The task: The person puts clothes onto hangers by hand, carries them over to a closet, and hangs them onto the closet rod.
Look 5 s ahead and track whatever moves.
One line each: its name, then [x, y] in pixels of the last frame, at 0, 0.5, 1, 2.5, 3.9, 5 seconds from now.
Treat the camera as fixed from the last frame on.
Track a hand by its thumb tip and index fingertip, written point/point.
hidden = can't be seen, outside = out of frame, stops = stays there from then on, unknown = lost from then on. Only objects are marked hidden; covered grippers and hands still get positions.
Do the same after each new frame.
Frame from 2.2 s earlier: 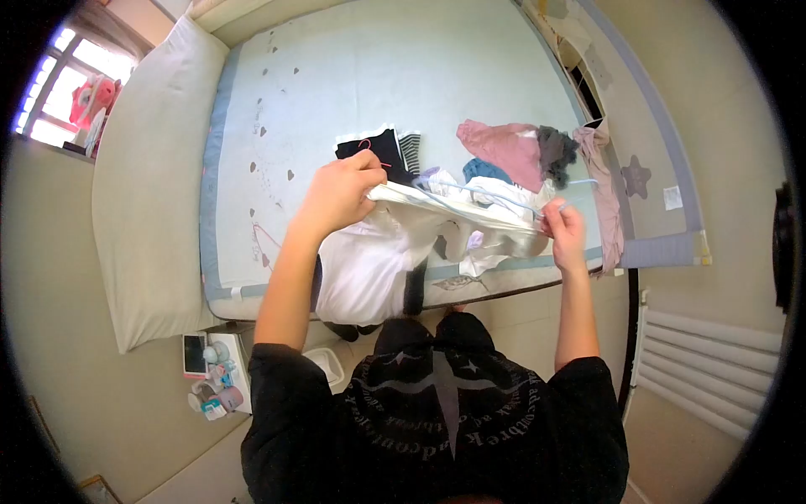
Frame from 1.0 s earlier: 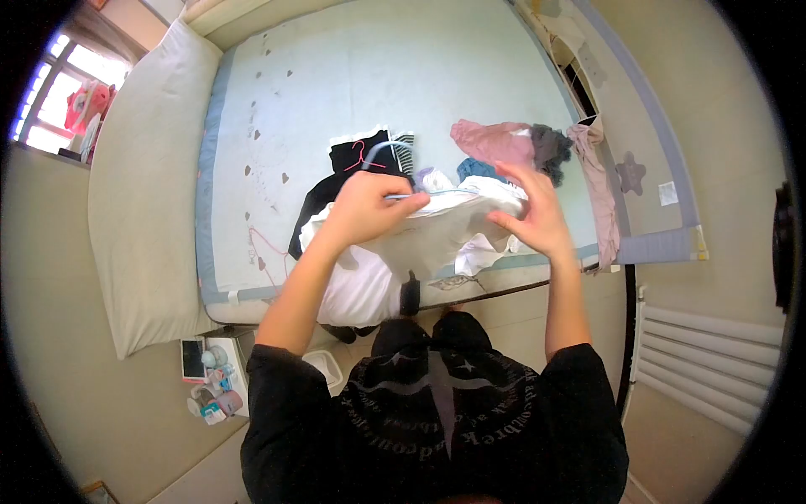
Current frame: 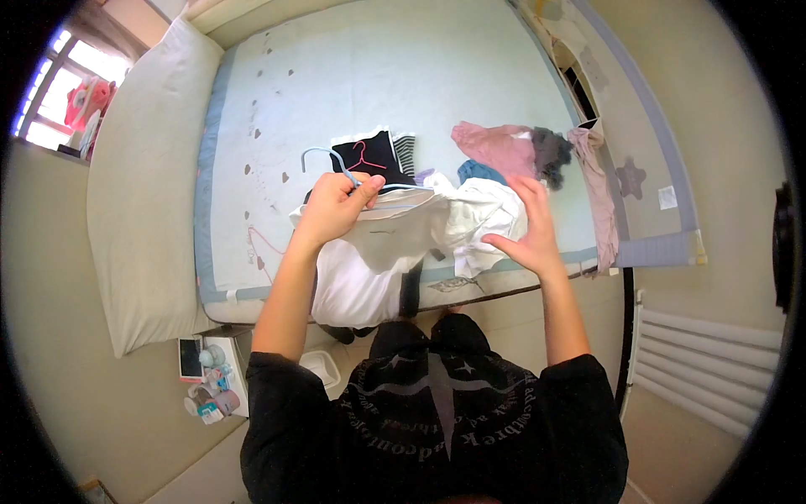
white T-shirt with small dark logo: [409, 227] [419, 223] [389, 230] [373, 221] [314, 280] [369, 237]
light blue hanger: [359, 188] [342, 193] [374, 192] [387, 182] [311, 249] [367, 201]
left hand: [380, 179]/[367, 205] [364, 185]/[344, 208] [390, 193]/[377, 203] [311, 205]/[314, 201] [266, 251]/[266, 251] [370, 222]/[367, 206]
right hand: [493, 211]/[503, 185] [513, 197]/[509, 195] [452, 203]/[457, 195] [437, 187]/[442, 186] [377, 279]/[382, 274] [450, 226]/[452, 218]

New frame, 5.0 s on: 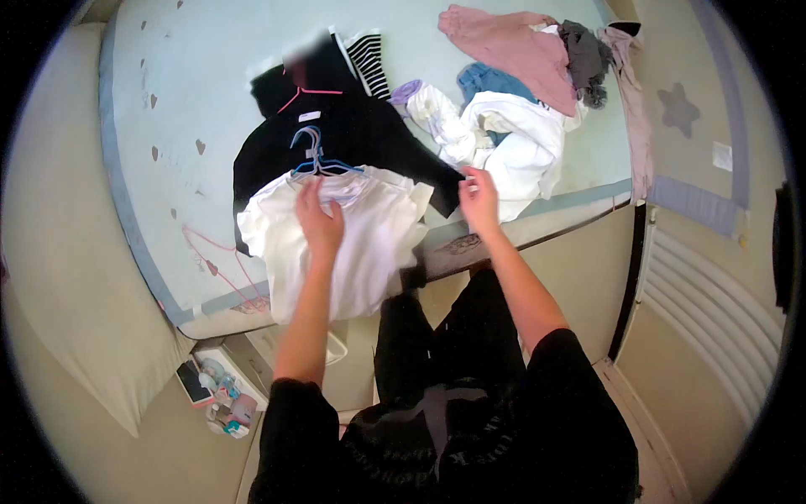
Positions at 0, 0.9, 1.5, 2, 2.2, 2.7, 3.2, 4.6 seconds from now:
pink garment: [516, 50] [542, 43] [548, 52] [587, 81] [630, 137] [627, 120] stops
dark gray garment: [586, 60] [586, 60] [586, 60] [616, 69] [655, 137] [654, 144] stops
plain white garment: [519, 149] [525, 137] [532, 160] [621, 147] [629, 150] [609, 142] [606, 157] [606, 157]
white shirt with black print: hidden [665, 55] [665, 55] [665, 55] [665, 55] [665, 55] [601, 68] [582, 147]
white garment with black lettering: hidden hidden hidden hidden [593, 32] [593, 32] [593, 32] [608, 111]
left hand: [331, 202]/[321, 179] [553, 147]/[550, 108] [527, 166]/[512, 148] [621, 181]/[616, 156] [634, 180]/[634, 159] [580, 172]/[566, 143] [560, 133]/[534, 118] [584, 226]/[577, 211]
right hand: [464, 182]/[464, 169] [603, 77]/[605, 79] [582, 79]/[603, 54] [638, 116]/[635, 112] [657, 170]/[654, 168] [614, 126]/[626, 110] [549, 142]/[551, 133] [625, 102]/[614, 94]

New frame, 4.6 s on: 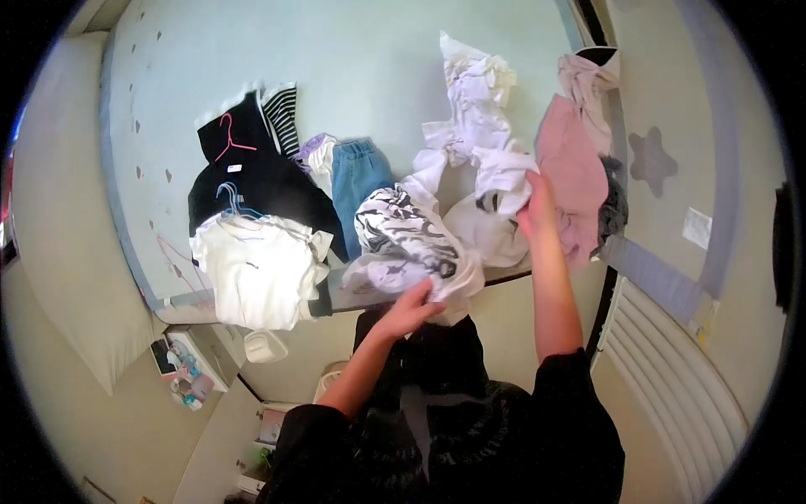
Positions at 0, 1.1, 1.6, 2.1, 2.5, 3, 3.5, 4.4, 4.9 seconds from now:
white T-shirt with colorful lettering: [476, 82] [476, 82] [476, 82] [476, 82] [476, 82] [460, 110] [364, 207] [202, 356] [186, 357]
white shirt with black print: [409, 242] [433, 246] [546, 188] stops
blue denim shorts: [359, 183] [359, 183] [359, 183] [479, 225] [479, 241] stops
white garment with black lettering: [504, 180] [328, 282] [306, 237] [333, 188] [442, 187] stops
white and lilac garment: [319, 157] [319, 157] [319, 157] [420, 190] [390, 195] stops
left hand: [438, 309]/[442, 289] [318, 291]/[322, 284] [307, 266]/[296, 249] [320, 200]/[326, 187] [446, 226]/[444, 214] [415, 194]/[413, 178] [370, 251]/[374, 228] [185, 325]/[171, 323] [161, 357]/[167, 329]
right hand: [530, 169]/[520, 157] [458, 215]/[454, 210] [367, 221]/[392, 180] [509, 224]/[520, 203] [480, 207]/[495, 177] [460, 153]/[470, 137] [409, 299]/[409, 271] [356, 280]/[377, 230] [330, 294]/[341, 244]

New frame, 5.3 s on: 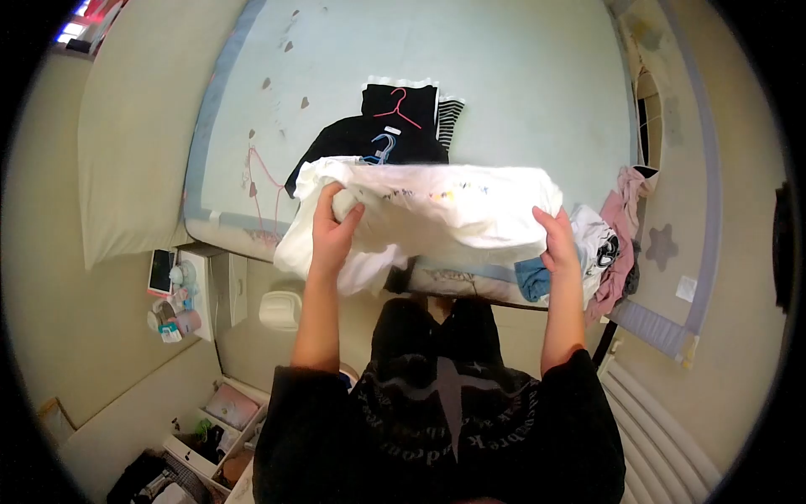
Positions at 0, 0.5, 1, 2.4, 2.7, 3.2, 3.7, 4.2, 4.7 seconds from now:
pink hanger: [264, 189] [264, 189] [264, 189] [264, 189] [264, 189] [265, 188] [231, 214] [304, 211] [405, 271]
white T-shirt with colorful lettering: [441, 212] [525, 246] [493, 287] [307, 235] [318, 230] [311, 223] [286, 221] [310, 288] [390, 331]
left hand: [362, 212]/[350, 181] [502, 298]/[488, 258] [450, 262]/[490, 248] [276, 244]/[278, 233] [272, 208]/[269, 200] [281, 203]/[278, 202] [238, 211]/[240, 210] [325, 282]/[323, 255] [392, 324]/[409, 294]
right hand: [535, 209]/[533, 190] [551, 259]/[532, 198] [521, 269]/[523, 232] [345, 207]/[357, 189] [343, 196]/[369, 188] [351, 206]/[354, 205] [332, 242]/[334, 234] [314, 331]/[311, 321] [406, 298]/[415, 259]

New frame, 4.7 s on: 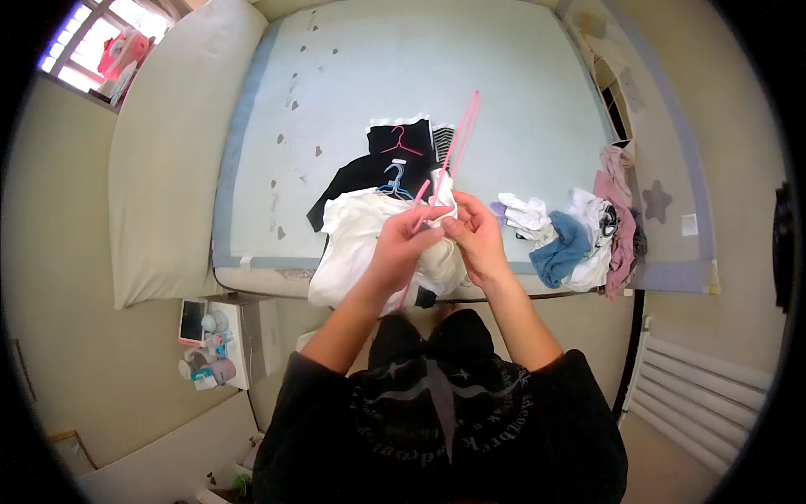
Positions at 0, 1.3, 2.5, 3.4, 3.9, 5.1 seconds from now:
pink hanger: [441, 183] [345, 274] [399, 200] [390, 215] [435, 255] [408, 252]
white T-shirt with colorful lettering: [438, 252] [434, 247] [443, 258] [448, 248] [457, 257] [454, 266]
left hand: [439, 233]/[447, 212] [335, 283]/[339, 289] [422, 242]/[404, 226] [382, 232]/[377, 242] [424, 255]/[422, 267] [439, 248]/[434, 256]
right hand: [445, 217]/[445, 195] [409, 278]/[417, 270] [479, 255]/[481, 233] [483, 222]/[485, 217] [488, 236]/[491, 222] [470, 250]/[472, 239]

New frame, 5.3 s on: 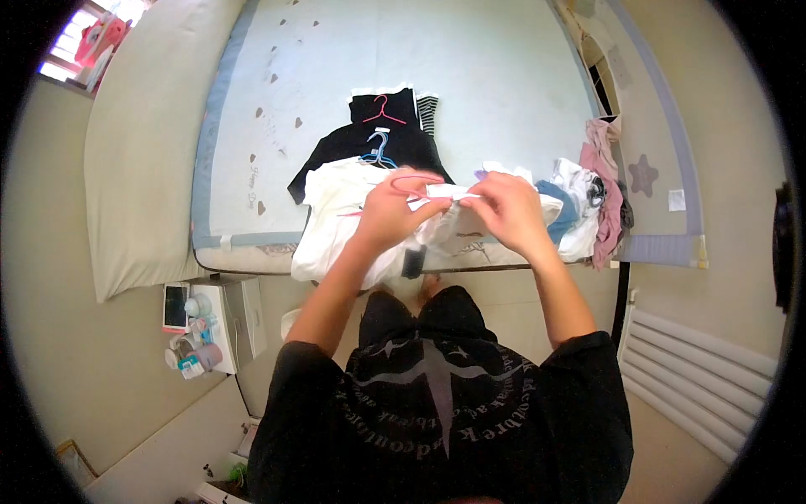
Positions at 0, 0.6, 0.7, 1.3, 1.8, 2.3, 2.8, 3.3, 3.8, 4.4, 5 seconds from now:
pink hanger: [416, 204] [477, 182] [497, 175] [493, 188] [482, 181] [465, 177] [413, 135] [364, 123] [468, 124] [523, 113] [544, 114]
white T-shirt with colorful lettering: [451, 227] [481, 227] [487, 226] [450, 214] [457, 217] [478, 215] [467, 200] [479, 189] [423, 212] [477, 190] [470, 190]
left hand: [438, 194]/[430, 189] [430, 216]/[426, 206] [412, 210]/[411, 202] [358, 161]/[363, 157] [400, 180]/[396, 178] [434, 179]/[443, 164] [425, 109]/[416, 129] [382, 98]/[387, 124] [460, 110]/[458, 96] [405, 135]/[398, 131] [416, 120]/[408, 110]
right hand: [468, 202]/[476, 195] [524, 192]/[527, 188] [543, 194]/[544, 191] [550, 204]/[547, 197] [530, 189]/[526, 181] [515, 187]/[512, 177] [547, 180]/[556, 146] [596, 149]/[593, 145] [531, 123]/[533, 117] [574, 123]/[574, 120] [569, 128]/[570, 124]

